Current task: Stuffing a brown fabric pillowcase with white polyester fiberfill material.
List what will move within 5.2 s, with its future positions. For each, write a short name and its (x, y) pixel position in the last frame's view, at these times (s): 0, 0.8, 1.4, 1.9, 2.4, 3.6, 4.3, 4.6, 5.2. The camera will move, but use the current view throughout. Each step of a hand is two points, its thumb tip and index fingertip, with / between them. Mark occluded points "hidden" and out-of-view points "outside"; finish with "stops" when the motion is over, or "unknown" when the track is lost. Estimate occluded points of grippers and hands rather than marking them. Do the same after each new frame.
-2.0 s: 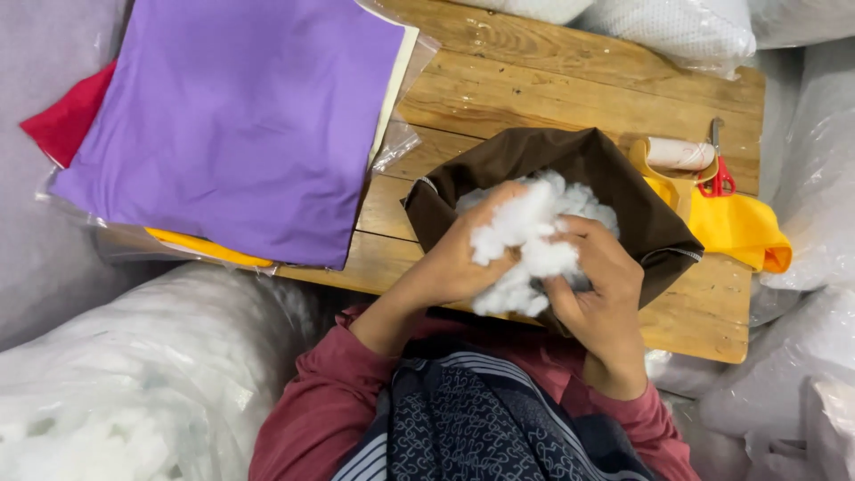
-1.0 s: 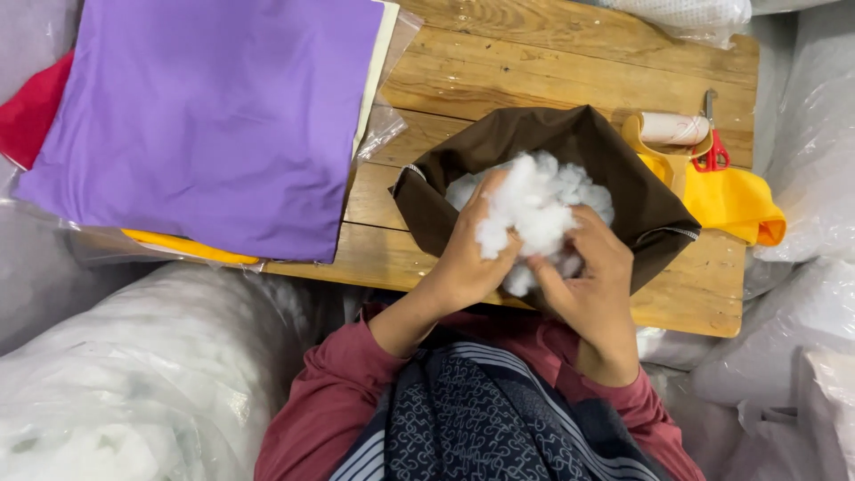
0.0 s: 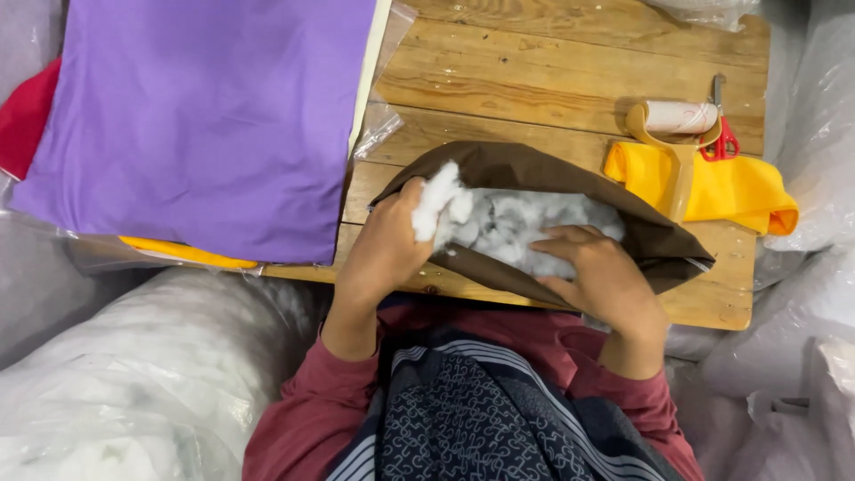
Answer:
clump of white fiberfill: (440, 203) (492, 216) (469, 221) (394, 214) (459, 218) (498, 237) (472, 228) (487, 215) (494, 232)
left hand: (438, 221)/(431, 189) (472, 212)/(490, 201) (469, 231)/(464, 199) (398, 197)/(397, 185) (459, 222)/(447, 193) (501, 240)/(520, 213) (484, 221)/(517, 186) (519, 209)/(513, 145) (494, 224)/(543, 170)
right hand: (541, 279)/(532, 250) (558, 223)/(559, 228) (503, 243)/(519, 195) (598, 203)/(594, 201) (495, 244)/(492, 238) (541, 247)/(524, 189) (631, 224)/(616, 221) (582, 222)/(585, 200) (619, 239)/(602, 240)

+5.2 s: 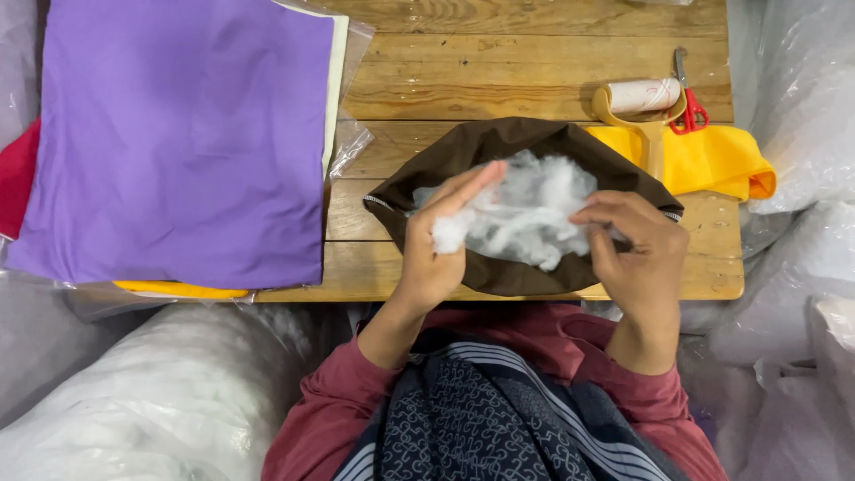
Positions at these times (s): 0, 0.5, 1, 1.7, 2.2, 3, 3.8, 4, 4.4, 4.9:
brown fabric pillowcase: (521, 204) (521, 204) (523, 207) (503, 193) (500, 197) (500, 203) (493, 213) (504, 199) (509, 214) (465, 235)
left hand: (462, 222)/(497, 164) (496, 222)/(505, 219) (502, 241)/(507, 218) (462, 237)/(458, 170) (456, 226)/(456, 206) (469, 268)/(476, 230) (363, 230)/(367, 231) (320, 206)/(323, 190) (287, 200)/(276, 180) (206, 188)/(192, 175)
right hand: (589, 222)/(572, 225) (536, 228)/(530, 223) (511, 256)/(503, 236) (510, 227)/(501, 198) (531, 234)/(529, 197) (506, 275)/(499, 238) (634, 202)/(623, 199) (705, 198)/(692, 182) (764, 204)/(756, 186) (731, 230)/(723, 234)

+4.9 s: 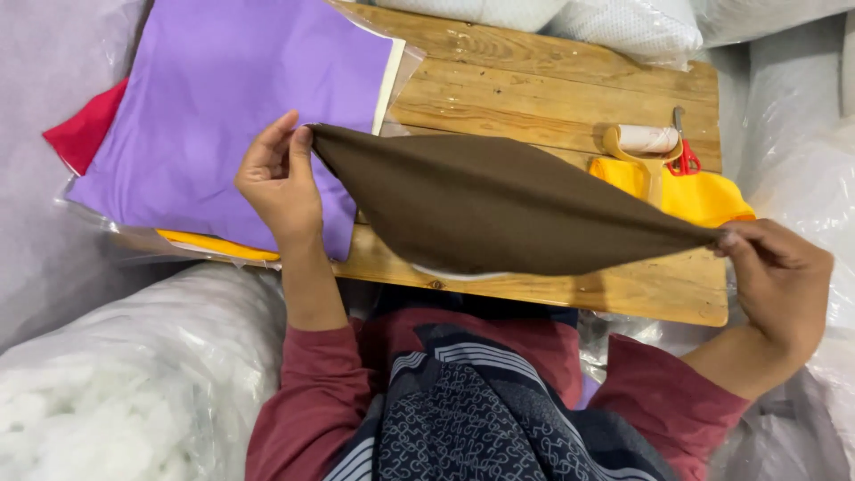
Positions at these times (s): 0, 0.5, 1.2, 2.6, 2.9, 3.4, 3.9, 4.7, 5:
brown fabric pillowcase: (508, 202) (522, 195) (494, 212) (521, 199) (528, 202) (532, 182) (518, 185) stops
left hand: (302, 128)/(292, 116) (321, 135)/(324, 119) (457, 239)/(452, 234) (405, 197)/(415, 122) (424, 202)/(437, 119) (439, 191)/(429, 107) (398, 371)/(388, 374) outside outside/(10, 470)
right hand: (729, 232)/(722, 235) (720, 223)/(694, 214) (598, 247)/(607, 250) (675, 225)/(706, 206) (552, 220)/(535, 204) (569, 217)/(585, 147) (461, 330)/(458, 304) (195, 402)/(118, 432) (196, 426)/(103, 455)

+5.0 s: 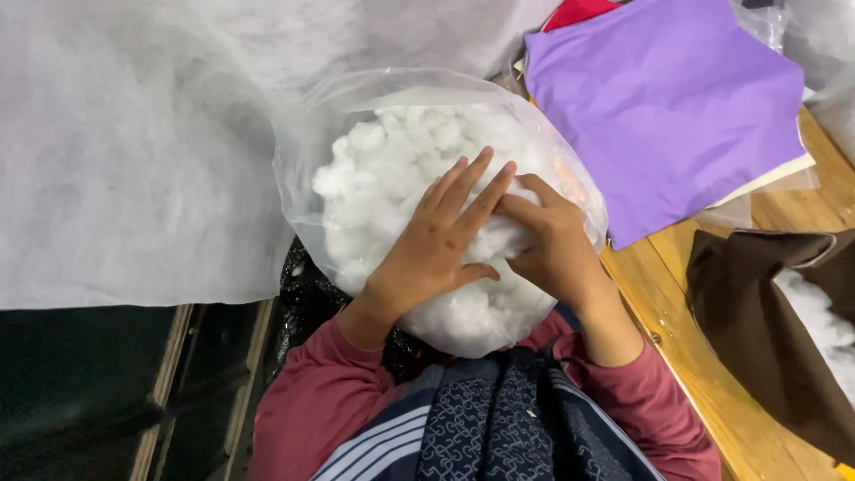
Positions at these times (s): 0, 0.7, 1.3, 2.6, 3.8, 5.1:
clump of white fiberfill: (497, 227) (736, 360) outside outside outside outside
left hand: (500, 280)/(517, 166) outside/(616, 324) outside outside outside outside
right hand: (516, 246)/(486, 205) (756, 351)/(704, 304) outside outside outside outside

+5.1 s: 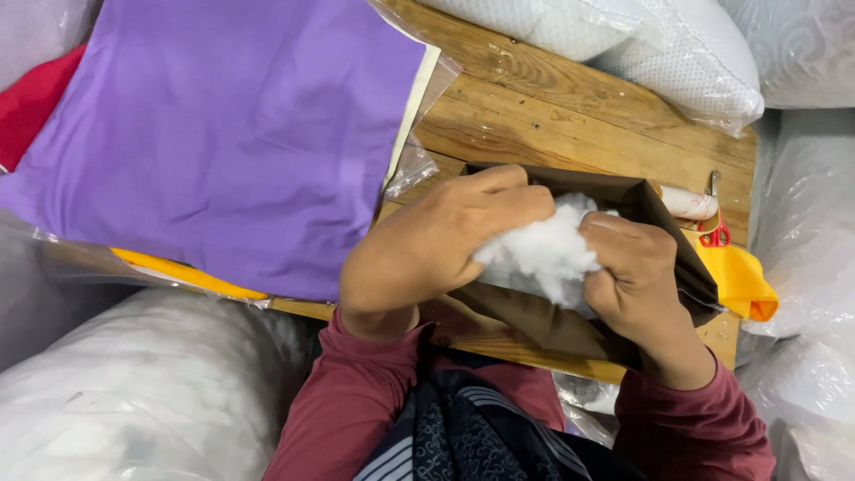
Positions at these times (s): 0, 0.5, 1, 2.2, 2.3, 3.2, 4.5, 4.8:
clump of white fiberfill: (545, 250) (484, 191) (485, 198) (490, 195) (489, 186) (627, 258) (526, 210) (549, 224)
left hand: (477, 239)/(529, 233) (458, 203)/(480, 167) (421, 217)/(475, 179) (468, 179)/(492, 180) (477, 191)/(498, 163) (620, 283)/(690, 203) (481, 204)/(532, 182) (521, 245)/(558, 210)
right hand: (603, 261)/(613, 275) (555, 234)/(593, 262) (555, 240)/(549, 221) (623, 267)/(573, 254) (566, 288)/(552, 245) (603, 267)/(635, 253) (564, 239)/(574, 211) (539, 261)/(540, 260)

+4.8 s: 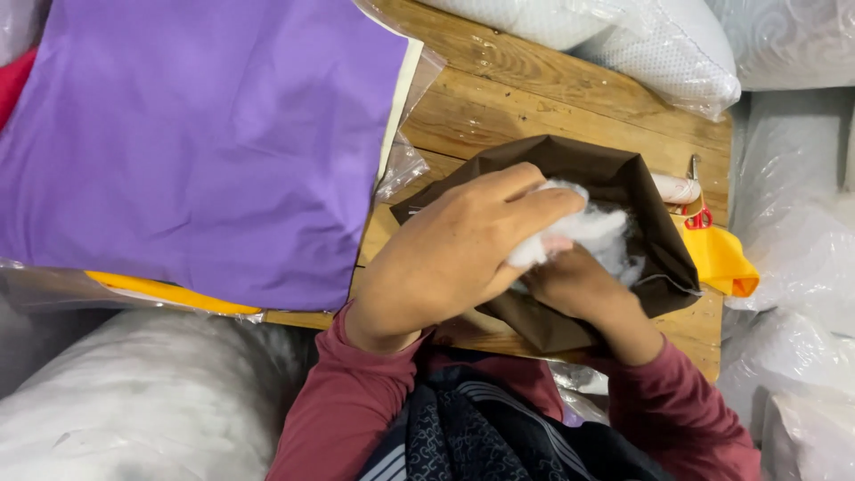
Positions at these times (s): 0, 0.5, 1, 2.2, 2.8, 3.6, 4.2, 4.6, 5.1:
brown fabric pillowcase: (558, 240) (558, 240) (558, 240) (558, 240) (557, 251) (636, 271) (632, 261) (564, 281) (617, 264)
clump of white fiberfill: (564, 227) (630, 292) hidden hidden hidden hidden hidden hidden hidden
left hand: (535, 248)/(573, 212) (567, 268)/(694, 231) (574, 247)/(673, 209) (538, 252)/(547, 201) (445, 223)/(449, 221) (362, 163)/(371, 155) (360, 143)/(363, 121) (381, 226)/(395, 199) (380, 198)/(389, 187)
right hand: (539, 256)/(539, 255) (651, 255)/(636, 274) (612, 303)/(620, 271) (674, 285)/(711, 252) (667, 278)/(663, 272) outside outside/(853, 317) (695, 319)/(706, 294) (788, 302)/(768, 306)

